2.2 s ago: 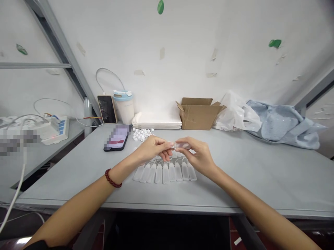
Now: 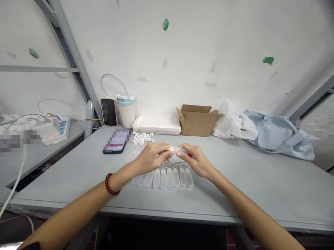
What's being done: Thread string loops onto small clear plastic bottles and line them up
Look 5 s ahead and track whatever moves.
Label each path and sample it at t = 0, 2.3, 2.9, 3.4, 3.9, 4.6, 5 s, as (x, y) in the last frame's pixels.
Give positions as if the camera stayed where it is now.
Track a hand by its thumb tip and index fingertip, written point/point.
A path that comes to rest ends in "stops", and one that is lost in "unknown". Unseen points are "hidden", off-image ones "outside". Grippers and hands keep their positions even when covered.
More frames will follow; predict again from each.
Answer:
small clear plastic bottle: (178, 150) (202, 139) stops
small clear plastic bottle: (189, 179) (191, 178) (201, 184) (188, 163) (182, 159) (181, 157) (180, 156)
right hand: (177, 151)/(176, 154) (189, 173)/(201, 179) (195, 185)/(206, 182) (189, 171)/(188, 166) (181, 161)/(176, 159) (179, 150)/(175, 147) (178, 150)/(174, 148)

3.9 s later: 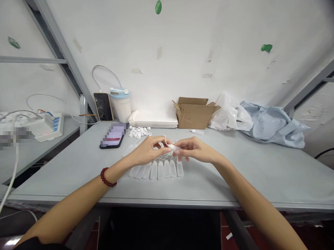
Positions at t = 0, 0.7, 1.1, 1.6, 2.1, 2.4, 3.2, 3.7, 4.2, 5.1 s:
small clear plastic bottle: (177, 151) (177, 149) (176, 148) (176, 148) (175, 146) (174, 143) (174, 146) (175, 145) (176, 143) (197, 129)
small white cap: (171, 147) (169, 144) (168, 144) (168, 145) (170, 143) (168, 142) (168, 149) (171, 145) (171, 142) (191, 129)
left hand: (172, 148)/(173, 149) (171, 143)/(171, 147) (171, 146)/(172, 146) (171, 149)/(173, 146) (172, 141)/(165, 151) (170, 141)/(166, 149) (175, 152)/(167, 156) (173, 146)/(164, 159) (175, 144)/(170, 156) (142, 129)/(143, 132)
right hand: (177, 153)/(172, 152) (175, 143)/(171, 140) (174, 143)/(171, 141) (174, 143)/(170, 141) (173, 144)/(173, 138) (175, 141)/(177, 145) (178, 138)/(176, 147) (175, 142)/(172, 147) (179, 138)/(178, 144) (194, 126)/(195, 129)

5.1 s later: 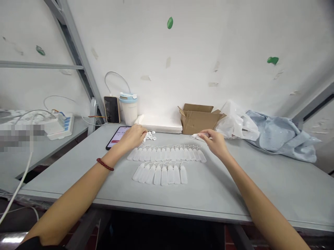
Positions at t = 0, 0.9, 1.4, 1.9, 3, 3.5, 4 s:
small clear plastic bottle: (184, 175) (184, 175) (184, 175) (186, 176) (181, 156) (181, 154) (180, 151)
small white cap: hidden hidden (159, 137) (166, 147) (175, 150) (176, 152) (174, 149)
left hand: (147, 133)/(148, 136) (153, 138)/(157, 138) (160, 139)/(160, 139) (167, 147)/(165, 147) (176, 153)/(177, 152) (177, 155)/(176, 158) (176, 150)/(176, 156)
right hand: (199, 133)/(200, 135) (201, 140)/(202, 139) (189, 165)/(198, 169) (185, 180)/(198, 183) (183, 164)/(189, 170) (184, 154)/(188, 162) (185, 145)/(194, 156)

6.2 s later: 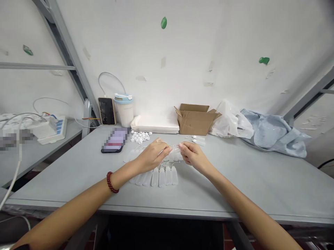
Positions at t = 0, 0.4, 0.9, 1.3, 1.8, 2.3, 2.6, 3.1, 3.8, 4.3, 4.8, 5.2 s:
small clear plastic bottle: (176, 149) (176, 148) (174, 149) (176, 148) (175, 150) (203, 134) (201, 135) (201, 138) (199, 135) stops
small clear plastic bottle: hidden hidden hidden hidden hidden (199, 156) (199, 156) (199, 156) (199, 156) (201, 154) (199, 141) (174, 151)
small white cap: (171, 149) (171, 148) (169, 150) (171, 147) (169, 150) (197, 132) (195, 135) stops
small white cap: hidden hidden hidden hidden hidden hidden hidden hidden (146, 133) (148, 130) (148, 132) (165, 148)
left hand: (171, 150)/(169, 156) (173, 147)/(165, 161) (174, 153)/(169, 158) (172, 149)/(170, 155) (169, 153)/(166, 158) (142, 141)/(137, 144) (142, 141)/(136, 146) (142, 143)/(139, 145) (144, 134)/(144, 135) (150, 130)/(149, 130) (151, 132)/(151, 134) (167, 150)/(162, 145)
right hand: (178, 144)/(185, 153) (175, 149)/(174, 150) (176, 148)/(183, 159) (177, 148)/(174, 154) (177, 148)/(176, 156) (200, 133)/(199, 132) (200, 136)/(199, 133) (200, 138)/(199, 137) (198, 149)/(204, 153) (199, 157)/(205, 160) (197, 143)/(201, 147) (175, 154)/(173, 156)

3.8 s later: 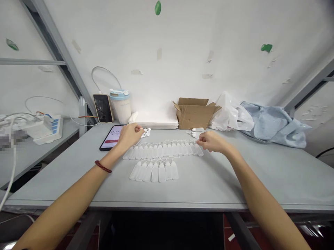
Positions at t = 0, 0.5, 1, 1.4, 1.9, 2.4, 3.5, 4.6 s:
small clear plastic bottle: (199, 150) (201, 149) (199, 136) (174, 146) (174, 150) (175, 146) stops
small white cap: (145, 130) (146, 126) (146, 129) (164, 144) (167, 149) (168, 143) (169, 144) (169, 146)
left hand: (142, 130)/(143, 131) (148, 126)/(148, 126) (149, 128)/(149, 130) (166, 146)/(161, 140) (167, 152)/(163, 145) (169, 144)/(169, 144) (171, 144)/(168, 152) (172, 145)/(168, 155)
right hand: (198, 143)/(204, 147) (199, 151)/(205, 154) (196, 137)/(201, 141) (174, 149)/(172, 151) (175, 147)/(184, 155) (177, 141)/(174, 147) (177, 140)/(175, 144) (174, 145)/(172, 147)

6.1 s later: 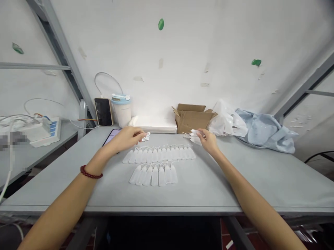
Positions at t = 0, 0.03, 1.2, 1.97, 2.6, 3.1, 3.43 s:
left hand: (147, 135)/(143, 142) (145, 136)/(140, 143) (128, 157)/(123, 157) (129, 156)/(124, 158) (129, 156)/(128, 157) (127, 150)/(124, 152) (138, 137)/(142, 138)
right hand: (197, 132)/(195, 132) (197, 132)/(196, 131) (138, 148)/(133, 145) (133, 147)/(131, 151) (132, 147)/(128, 151) (141, 132)/(137, 137) (195, 130)/(192, 131)

